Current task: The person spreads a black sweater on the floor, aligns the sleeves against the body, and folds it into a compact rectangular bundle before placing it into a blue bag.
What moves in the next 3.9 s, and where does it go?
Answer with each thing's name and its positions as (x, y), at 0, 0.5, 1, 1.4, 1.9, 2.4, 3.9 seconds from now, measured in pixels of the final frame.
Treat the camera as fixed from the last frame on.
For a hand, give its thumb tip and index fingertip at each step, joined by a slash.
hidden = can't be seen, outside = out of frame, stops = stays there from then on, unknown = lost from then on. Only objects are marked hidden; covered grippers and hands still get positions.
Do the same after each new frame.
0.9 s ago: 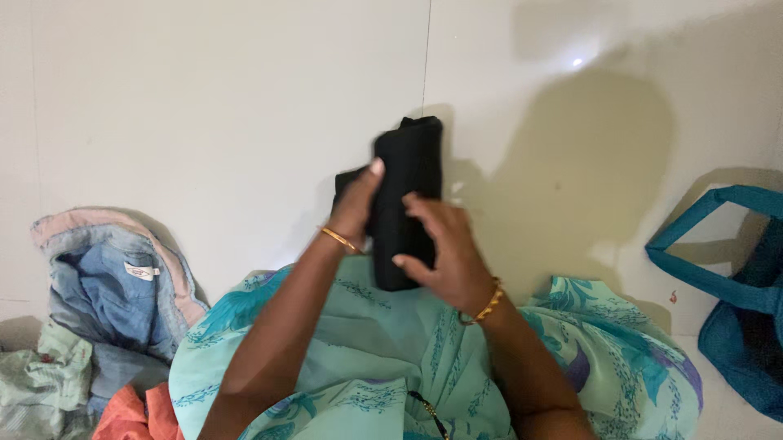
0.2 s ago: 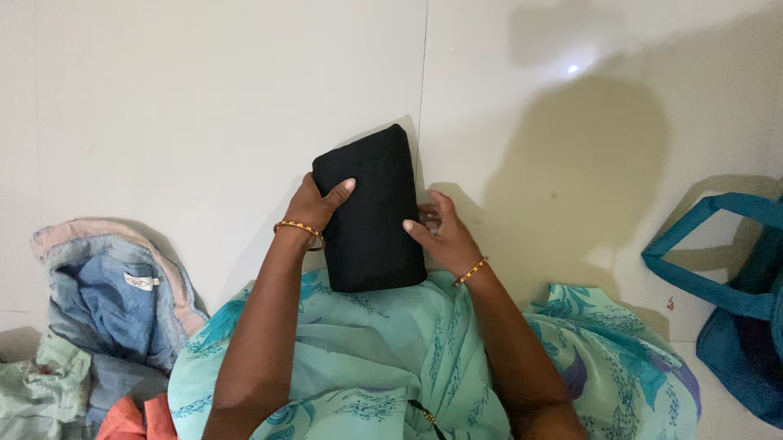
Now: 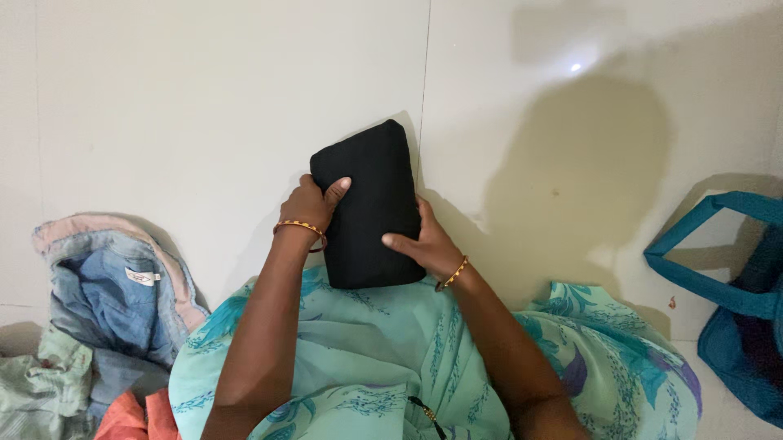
black sweater: (368, 205) (392, 168) (411, 180) (407, 182) (408, 179) (408, 190) (441, 208)
left hand: (351, 180)/(314, 193) (341, 174)/(347, 153) (384, 213)/(362, 172) (364, 187)/(350, 185) (364, 173)/(352, 165) (381, 177)/(341, 153) (411, 236)/(404, 200)
right hand: (388, 236)/(412, 193) (418, 225)/(412, 201) (406, 237)/(395, 221) (413, 214)/(444, 178) (419, 206)/(449, 173) (422, 203)/(449, 173) (476, 219)/(495, 178)

